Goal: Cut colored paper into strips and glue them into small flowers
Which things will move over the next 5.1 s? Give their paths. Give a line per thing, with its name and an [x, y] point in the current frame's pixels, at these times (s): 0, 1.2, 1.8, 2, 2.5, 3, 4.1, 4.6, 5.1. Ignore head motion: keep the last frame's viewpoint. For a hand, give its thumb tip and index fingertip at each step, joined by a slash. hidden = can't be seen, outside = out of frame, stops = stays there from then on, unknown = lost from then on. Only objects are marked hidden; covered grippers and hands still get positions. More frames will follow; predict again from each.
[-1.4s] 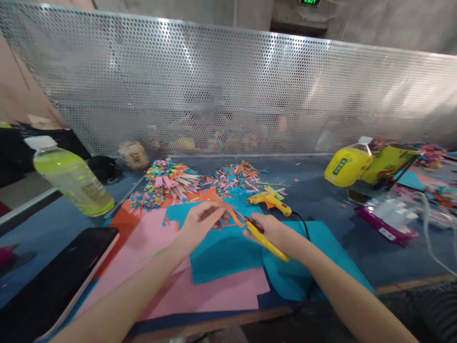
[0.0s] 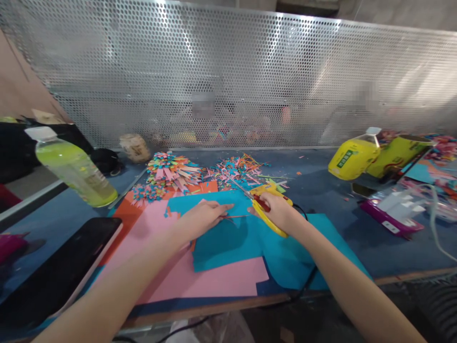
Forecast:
yellow and red scissors: [258, 204] [262, 198] [260, 200] [261, 198] [265, 196] [257, 203] [254, 209] [253, 214] [252, 216]
orange paper strip: [193, 245] [193, 245] [193, 245] [193, 245] [193, 245] hidden [201, 201] [207, 201] [208, 203]
left hand: [221, 217]/[234, 207] [222, 210]/[231, 203] [217, 218]/[224, 213] [222, 200]/[227, 197] [230, 190]/[232, 183] [203, 228]/[213, 214] [210, 197]/[206, 190] [214, 201]/[209, 191] [218, 203]/[211, 193]
right hand: [249, 208]/[262, 208] [253, 202]/[263, 201] [252, 205]/[265, 204] [253, 203]/[265, 202] [256, 200]/[269, 201] [251, 208]/[265, 209] [248, 216]/[254, 208] [245, 222]/[255, 217] [246, 224]/[256, 220]

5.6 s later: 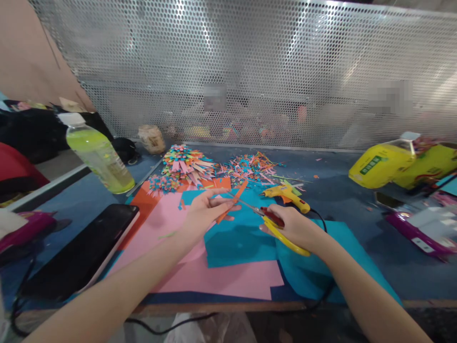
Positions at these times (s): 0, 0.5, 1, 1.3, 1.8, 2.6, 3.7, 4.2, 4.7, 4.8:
yellow and red scissors: [268, 218] [268, 219] [269, 215] [268, 218] [266, 223] [268, 219] hidden hidden [193, 211] [193, 211]
orange paper strip: [233, 201] [232, 202] [222, 204] [217, 199] [226, 206] [223, 196] hidden hidden hidden hidden
left hand: [235, 202]/[227, 192] [236, 202]/[229, 193] [230, 198]/[226, 190] [221, 189]/[217, 183] [229, 197]/[226, 192] [226, 194]/[221, 189] [208, 189]/[208, 179] [193, 176]/[189, 171] [221, 191]/[219, 184] [227, 196]/[224, 186]

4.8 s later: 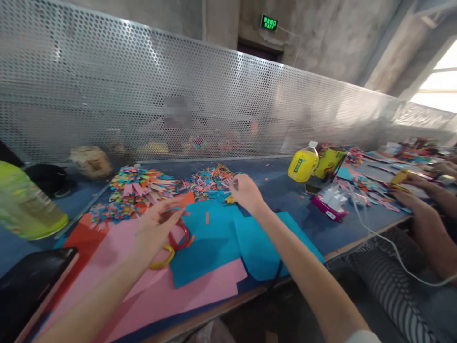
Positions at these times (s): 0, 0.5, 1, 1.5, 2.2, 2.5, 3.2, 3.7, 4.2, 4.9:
yellow hot glue gun: [231, 199] [240, 197] [247, 180] [231, 186] [225, 191] [224, 194] [224, 193] [224, 193] [223, 194] [237, 183]
left hand: [187, 209]/[184, 200] [195, 215]/[193, 211] [199, 220]/[196, 213] [199, 216]/[198, 217] [201, 220]/[200, 221] stops
right hand: [230, 184]/[231, 185] [239, 204]/[250, 195] [246, 190]/[254, 184] [236, 195]/[240, 186] [232, 197]/[234, 188] [231, 199]/[232, 190] [232, 199]/[231, 189] [231, 199]/[231, 189] [231, 199]/[232, 190] [241, 194]/[245, 188]

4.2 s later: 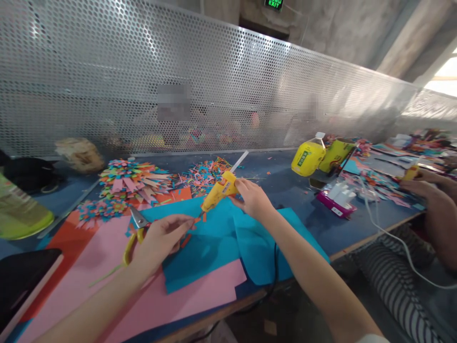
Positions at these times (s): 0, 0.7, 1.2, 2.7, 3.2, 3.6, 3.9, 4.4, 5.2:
yellow hot glue gun: [220, 191] [236, 178] [243, 191] [254, 191] stops
right hand: [230, 195]/[230, 186] [241, 189]/[245, 183] [234, 197]/[237, 187] [209, 211]/[205, 216] [209, 213]/[206, 218] [208, 216]/[205, 219] [208, 216]/[206, 220] [209, 218]/[207, 221] [208, 221]/[208, 224]

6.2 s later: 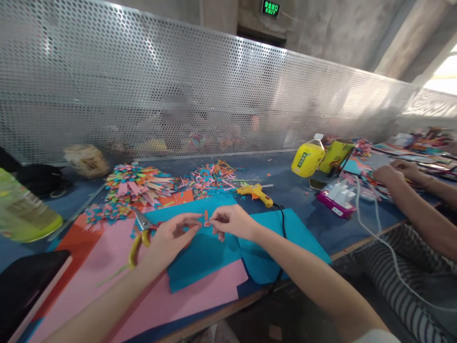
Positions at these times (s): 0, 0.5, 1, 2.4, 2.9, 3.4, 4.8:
left hand: [200, 227]/[201, 217] [197, 221]/[200, 215] [192, 218]/[200, 212] [201, 232]/[200, 214] [200, 228]/[200, 214] [199, 228]/[199, 213] [201, 231]/[201, 214]

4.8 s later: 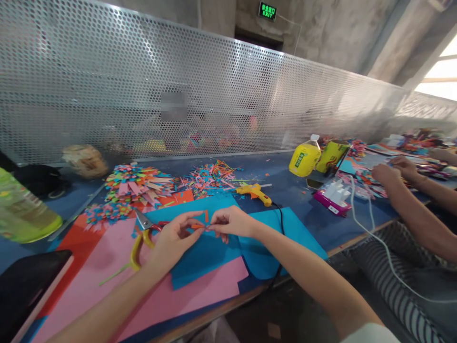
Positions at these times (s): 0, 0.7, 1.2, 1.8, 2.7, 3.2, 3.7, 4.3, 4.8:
yellow hot glue gun: [254, 192] [254, 192] [254, 192] [254, 192] [254, 192] [246, 190] [254, 178] [215, 189] [213, 191]
small rolled paper flower: [208, 227] [207, 227] [208, 225] [211, 218] [205, 215] [202, 219] [198, 223] [195, 218] [195, 218]
left hand: [203, 229]/[202, 213] [204, 228]/[202, 210] [202, 227]/[202, 211] [197, 235]/[199, 218] [201, 231]/[202, 213] [202, 227]/[204, 222] [200, 221]/[198, 221] [196, 216]/[192, 217] [196, 216]/[193, 219]
right hand: [209, 230]/[214, 232] [208, 231]/[214, 231] [213, 224]/[214, 225] [217, 219]/[211, 221] [210, 229]/[206, 218] [241, 192]/[248, 187] [255, 183]/[264, 181] [234, 200]/[230, 181] [232, 199]/[226, 184]

